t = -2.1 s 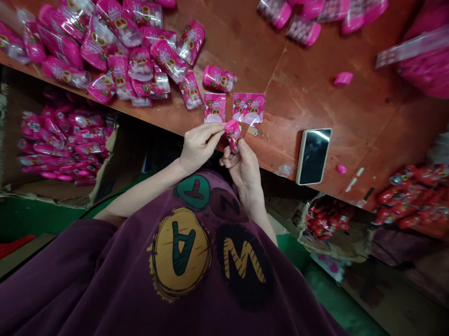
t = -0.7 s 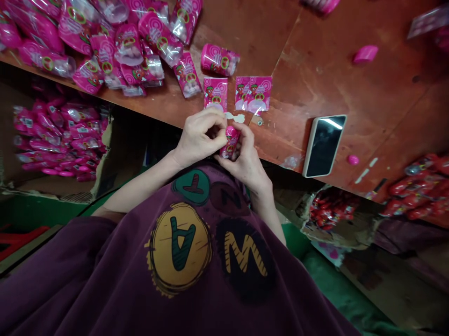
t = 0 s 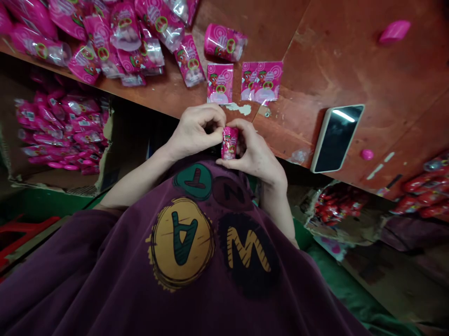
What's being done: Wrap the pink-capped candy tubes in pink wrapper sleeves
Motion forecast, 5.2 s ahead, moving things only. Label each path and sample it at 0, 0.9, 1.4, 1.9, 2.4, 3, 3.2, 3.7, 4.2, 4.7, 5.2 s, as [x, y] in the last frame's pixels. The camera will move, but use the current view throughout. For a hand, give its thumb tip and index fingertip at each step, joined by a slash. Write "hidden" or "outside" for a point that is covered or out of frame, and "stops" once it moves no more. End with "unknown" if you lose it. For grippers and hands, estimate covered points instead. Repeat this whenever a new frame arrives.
pink-capped candy tube in pink sleeve: [229, 143] [227, 134] [225, 135] [226, 134] [228, 113] outside stops
pink wrapper sleeve: [252, 82] [252, 82] [252, 82] [252, 82] [252, 82] [256, 81] [254, 82] [265, 79] [264, 71] [266, 76] [276, 48]
small bunch of pink wrapper sleeves: [267, 81] [267, 81] [267, 81] [267, 81] [267, 81] [275, 76] [276, 76] [278, 76] [281, 66] [281, 71] [279, 70]
left hand: [229, 128]/[219, 133] [225, 125]/[228, 122] [220, 124]/[220, 126] [227, 126]/[228, 121] [235, 106]/[240, 102] [245, 81]/[248, 82] [256, 94]/[264, 91] [276, 81]/[274, 84] [277, 82]/[256, 98] [285, 81]/[257, 105] [309, 42]/[273, 73]
right hand: [217, 159]/[225, 130] [211, 151]/[223, 114] [210, 155]/[220, 116] [213, 142]/[223, 117] [217, 130]/[228, 95] [278, 84]/[274, 95] [277, 82]/[281, 85] [297, 72]/[295, 80] [292, 68]/[277, 87] [283, 88]/[279, 88] [302, 44]/[283, 76]

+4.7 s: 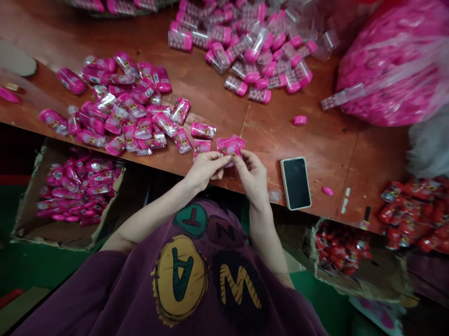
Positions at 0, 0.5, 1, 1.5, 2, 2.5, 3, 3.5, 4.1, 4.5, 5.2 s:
pink-capped candy tube: [260, 95] [260, 95] [260, 97] [272, 119] [242, 171] [241, 171] [233, 170] [231, 171] [250, 170] [249, 172] [245, 169]
pink wrapper sleeve: [227, 147] [230, 134] [220, 124] [215, 138] [217, 149] [218, 156] [219, 153] [218, 155] [216, 157] stops
left hand: [235, 153]/[223, 165] [242, 136]/[229, 148] [225, 122]/[215, 133] [215, 132]/[209, 143] [217, 146]/[215, 159] [218, 150]/[212, 164] [219, 152]/[215, 165] [218, 154]/[211, 166] [217, 155]/[212, 168] [218, 161]/[213, 173] [223, 164]/[220, 175]
right hand: [236, 156]/[236, 153] [240, 135]/[237, 148] [256, 91]/[251, 99] [267, 125]/[271, 115] [245, 172]/[247, 158] [243, 172]/[246, 158] [235, 173]/[238, 161] [234, 174]/[236, 162] [246, 171]/[246, 162] [245, 173]/[247, 161] [238, 173]/[245, 158]

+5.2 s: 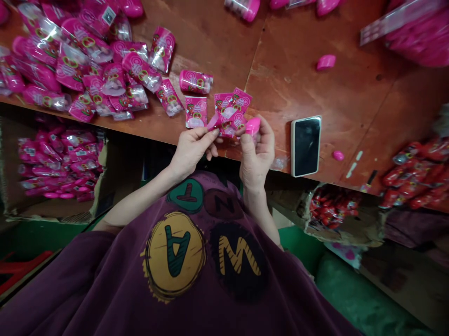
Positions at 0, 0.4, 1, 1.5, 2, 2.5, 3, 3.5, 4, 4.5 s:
pink-capped candy tube: [252, 131] [250, 130] [252, 129] [251, 125] [250, 127] [248, 130] [250, 128] [243, 131] [230, 136] [229, 141]
pink wrapper sleeve: [215, 121] [215, 122] [220, 122] [221, 128] [222, 122] [220, 122] [219, 118] [219, 119] [205, 122] [208, 128]
left hand: [225, 125]/[221, 139] [223, 124]/[218, 136] [221, 117]/[215, 136] [223, 122]/[217, 138] [225, 122]/[220, 139] [220, 121]/[213, 137] [217, 116]/[212, 131] [217, 116]/[213, 132] [225, 118]/[218, 128] [232, 131]/[225, 131]
right hand: [244, 136]/[254, 115] [243, 136]/[255, 113] [242, 132]/[243, 118] [234, 135]/[230, 131] [240, 133]/[237, 122] [272, 130]/[266, 123] [249, 134]/[261, 119] [247, 138]/[250, 123] [228, 144]/[236, 129] [224, 149]/[231, 133]

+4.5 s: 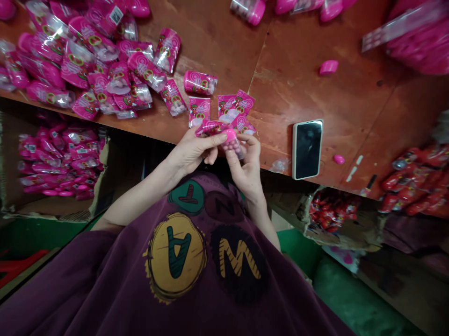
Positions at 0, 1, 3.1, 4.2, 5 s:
pink-capped candy tube: [232, 143] [230, 146] hidden [260, 138] [240, 153]
pink wrapper sleeve: [211, 129] [220, 126] [302, 143] [235, 134] [223, 130]
left hand: [235, 133]/[228, 132] [220, 117]/[211, 118] [290, 163]/[273, 174] [235, 136]/[231, 151] [224, 127]/[223, 141]
right hand: [227, 150]/[234, 135] [223, 152]/[232, 126] [250, 158]/[232, 156] [240, 136]/[249, 128] [241, 149]/[240, 142]

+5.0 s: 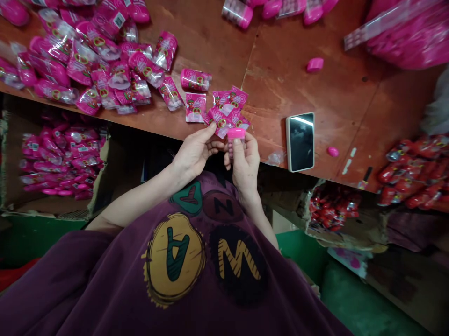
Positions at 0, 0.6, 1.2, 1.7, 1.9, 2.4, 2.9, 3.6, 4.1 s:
pink-capped candy tube: [236, 141] [234, 141] [231, 142] [232, 142] [235, 142] [232, 142] [234, 143] [233, 151] [228, 150]
pink wrapper sleeve: [219, 120] [218, 120] [218, 118] [223, 118] [224, 120] [223, 123] [227, 120] [222, 133] [212, 136]
left hand: [220, 118]/[219, 132] [220, 116]/[217, 132] [221, 115]/[220, 135] [222, 114]/[220, 136] [226, 119]/[223, 138] [233, 128]/[224, 144] [232, 131]/[228, 145] [222, 125]/[211, 131] [224, 128]/[217, 138]
right hand: [236, 137]/[235, 133] [235, 137]/[234, 135] [231, 139]/[231, 135] [230, 141]/[234, 126] [235, 139]/[238, 126] [228, 142]/[233, 129] [228, 145]/[237, 131] [229, 153]/[234, 139] [223, 152]/[227, 138]

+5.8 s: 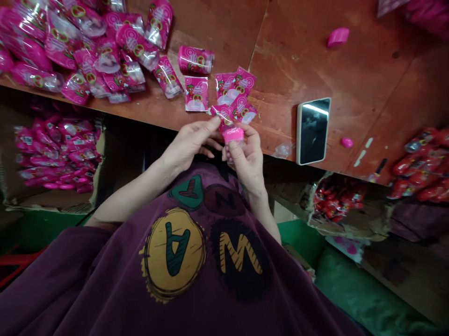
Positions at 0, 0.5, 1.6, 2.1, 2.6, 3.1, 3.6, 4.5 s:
pink-capped candy tube: [234, 140] [230, 134] [228, 130] [227, 124] [224, 121] [204, 83] [158, 24] hidden
pink wrapper sleeve: [222, 116] [218, 111] [224, 109] [224, 110] [223, 114] [203, 80] [158, 24] hidden
pink-capped candy tube: outside outside outside outside outside outside outside [303, 17]
left hand: [221, 109]/[221, 130] [237, 118]/[231, 133] [237, 120]/[232, 132] [236, 119]/[229, 133] [234, 114]/[228, 130] [216, 87]/[209, 115] [171, 33]/[171, 66] [238, 126]/[253, 119]
right hand: [229, 139]/[235, 126] [229, 141]/[238, 125] [234, 135]/[235, 115] [230, 128]/[236, 113] [227, 130]/[234, 113] [206, 97]/[207, 91] [266, 48]/[261, 51] [308, 12]/outside

